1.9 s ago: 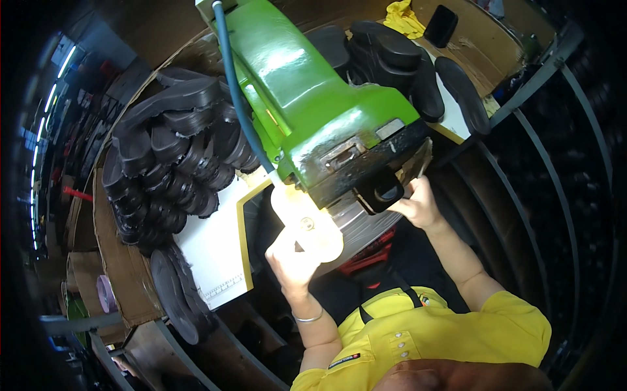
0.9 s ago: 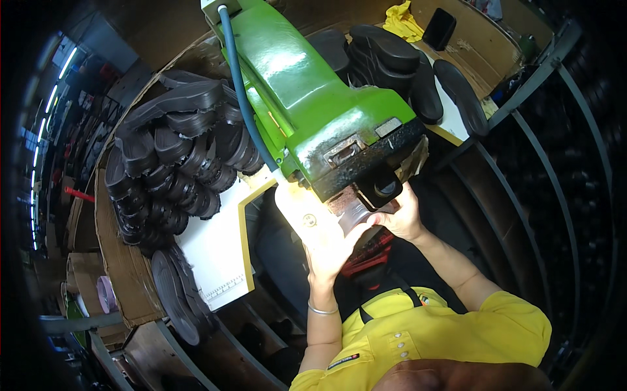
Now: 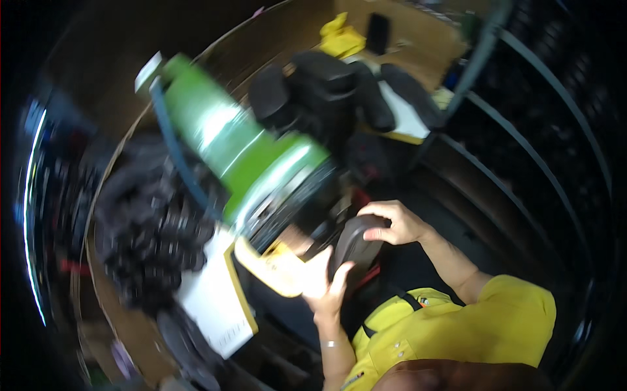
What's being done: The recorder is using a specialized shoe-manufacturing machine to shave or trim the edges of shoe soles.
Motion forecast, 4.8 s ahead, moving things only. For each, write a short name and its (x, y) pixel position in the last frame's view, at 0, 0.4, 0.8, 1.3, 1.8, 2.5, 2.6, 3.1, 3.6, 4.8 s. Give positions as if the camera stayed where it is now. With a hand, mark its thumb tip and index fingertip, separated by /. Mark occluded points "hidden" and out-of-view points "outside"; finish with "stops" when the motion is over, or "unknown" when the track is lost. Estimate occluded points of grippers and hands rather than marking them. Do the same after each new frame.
dark rubber shoe sole: (357, 246) (438, 85) (407, 219) (342, 237) (326, 248) (324, 254) (323, 258) (422, 198) (421, 89) (413, 94)
dark rubber shoe sole: (182, 350) (182, 350) (182, 350) (182, 350) (182, 350) (182, 350) (182, 350) (182, 350) (182, 350) (365, 254)
left hand: (348, 262)/(329, 251) (204, 334)/(199, 337) (341, 284)/(318, 269) (345, 252)/(322, 245) (338, 250)/(318, 247) (333, 253)/(316, 253) (330, 257)/(317, 259) (259, 302)/(229, 310) (214, 361)/(192, 370) (361, 230)/(354, 224)
right hand: (365, 238)/(360, 219) (484, 119)/(480, 113) (398, 241)/(396, 218) (351, 245)/(349, 219) (344, 239)/(347, 210) (340, 245)/(345, 217) (335, 250)/(341, 223) (430, 172)/(432, 156) (446, 110)/(451, 115) (385, 285)/(372, 265)

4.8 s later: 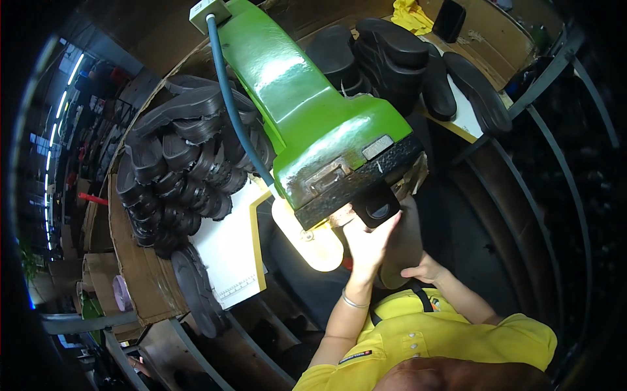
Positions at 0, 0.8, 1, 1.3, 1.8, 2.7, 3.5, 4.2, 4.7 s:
dark rubber shoe sole: (402, 242) (400, 215) (400, 210) (397, 201) (370, 227) (370, 235) (371, 233) (356, 235) (363, 239)
left hand: (395, 214)/(390, 206) (362, 236)/(348, 228) (359, 245)/(338, 234) (385, 232)/(367, 221) (330, 259)/(315, 240) (364, 228)/(347, 219) (353, 231)/(332, 222) (357, 239)/(342, 227) (345, 235)/(333, 235)
right hand: (401, 274)/(394, 250) (452, 183)/(454, 168) (450, 180)/(453, 163) (466, 158)/(468, 144) (434, 185)/(437, 166) (408, 195)/(417, 178) (391, 199)/(400, 179) (370, 222)/(386, 197) (367, 219)/(379, 199)

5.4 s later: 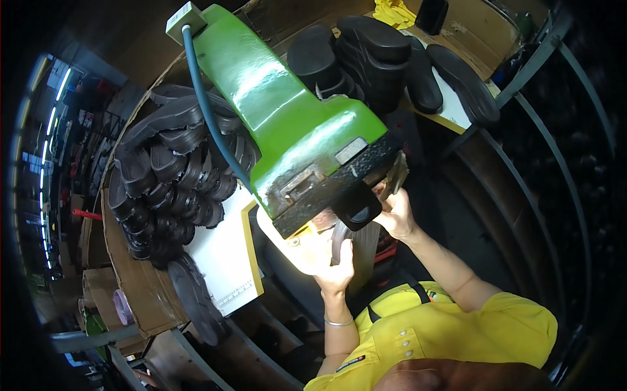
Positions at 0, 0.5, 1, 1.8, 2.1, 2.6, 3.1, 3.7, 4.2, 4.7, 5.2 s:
dark rubber shoe sole: (361, 249) (360, 253) (372, 237) (415, 202) (411, 201) (415, 191) (412, 200) (404, 195) (400, 206) (392, 206) (394, 210)
left hand: (343, 238)/(332, 234) (334, 235)/(329, 234) (348, 220)/(341, 219) (368, 219)/(357, 210) (352, 225)/(344, 218) (359, 222)/(351, 218) (343, 228)/(335, 226) (332, 228)/(325, 225) (335, 246)/(323, 234) (349, 237)/(331, 232) (349, 229)/(329, 233)
right hand: (361, 212)/(368, 194) (353, 220)/(362, 202) (372, 268)/(365, 245) (463, 173)/(459, 158) (454, 156)/(452, 138) (457, 153)/(456, 136) (444, 145)/(440, 123) (420, 128)/(416, 111) (426, 157)/(428, 131) (416, 177)/(421, 138) (417, 162)/(416, 132)

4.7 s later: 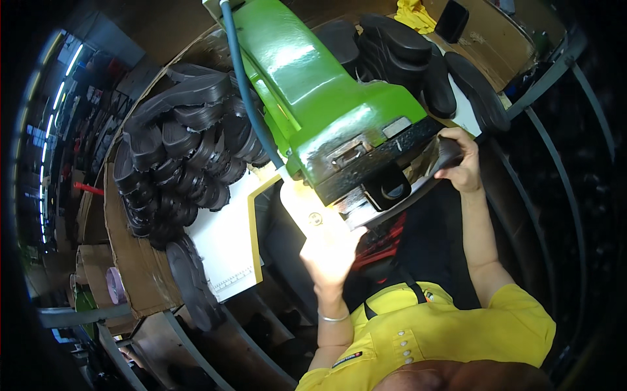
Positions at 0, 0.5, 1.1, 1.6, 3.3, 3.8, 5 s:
dark rubber shoe sole: (404, 201) (405, 205) (419, 193) (389, 214) (372, 223) stops
left hand: (357, 228)/(341, 222) (359, 221)/(339, 223) (360, 203)/(336, 200) (340, 223)/(318, 216) (331, 232)/(308, 229) (362, 228)/(333, 215) (366, 233)/(350, 219)
right hand: (430, 176)/(438, 139) (432, 162)/(434, 132) (450, 154)/(453, 125) (417, 175)/(422, 149) (399, 179)/(401, 149) (396, 188)/(401, 162) (384, 205)/(397, 183)

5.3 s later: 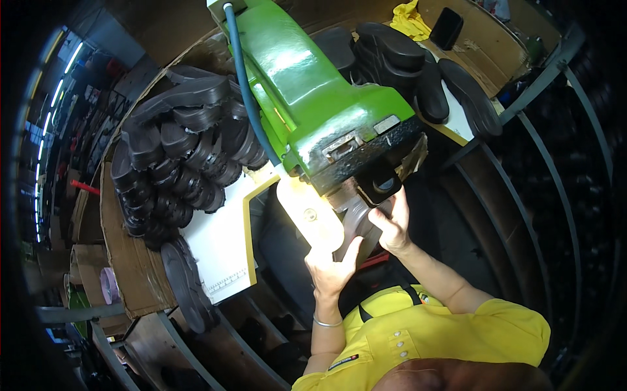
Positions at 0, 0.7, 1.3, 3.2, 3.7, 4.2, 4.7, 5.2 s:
dark rubber shoe sole: (471, 96) (471, 96) (471, 96) (467, 89) (460, 87) stops
dark rubber shoe sole: (357, 227) (399, 237) (449, 76) (435, 84) stops
dark rubber shoe sole: (186, 287) (186, 287) hidden (332, 254) (378, 245) (383, 241) (409, 204) (418, 193)
left hand: (354, 239)/(340, 232) (339, 254)/(328, 243) (239, 276)/(220, 272) (328, 268)/(286, 247) (377, 230)/(367, 213) (360, 229)/(345, 217) (357, 233)/(340, 216) (372, 227)/(356, 216)
right hand: (369, 210)/(384, 187) (412, 215)/(410, 193) (452, 99)/(457, 97) (435, 96)/(444, 86) (387, 268)/(383, 249) (412, 252)/(411, 235) (449, 160)/(449, 145) (450, 131)/(453, 120)

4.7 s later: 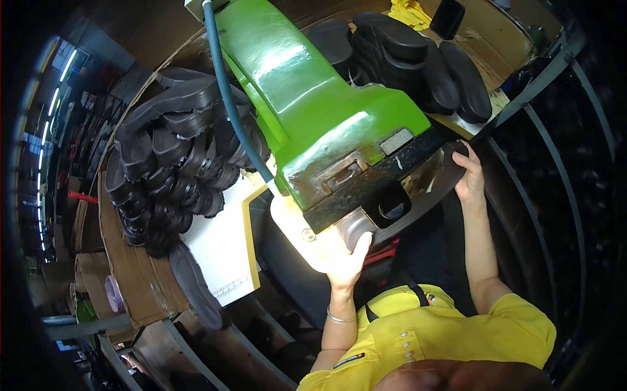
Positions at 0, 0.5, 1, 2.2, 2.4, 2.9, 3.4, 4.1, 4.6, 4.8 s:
dark rubber shoe sole: (415, 205) (426, 195) (380, 230) (366, 230) (370, 233) (355, 243) (354, 251) (360, 254) (385, 246) (399, 241)
left hand: (362, 234)/(344, 219) (377, 229)/(360, 218) (327, 258)/(311, 236) (341, 253)/(319, 235) (354, 225)/(357, 211) (351, 237)/(316, 213) (343, 252)/(332, 248) (348, 228)/(338, 222) (365, 221)/(357, 216) (364, 231)/(350, 219)
right hand: (456, 155)/(455, 139) (458, 126)/(459, 115) (431, 161)/(437, 140) (390, 197)/(399, 178) (397, 190)/(407, 168) (371, 212)/(383, 192) (351, 226)/(362, 197) (359, 221)/(364, 204) (387, 283)/(379, 267) (428, 259)/(424, 243)

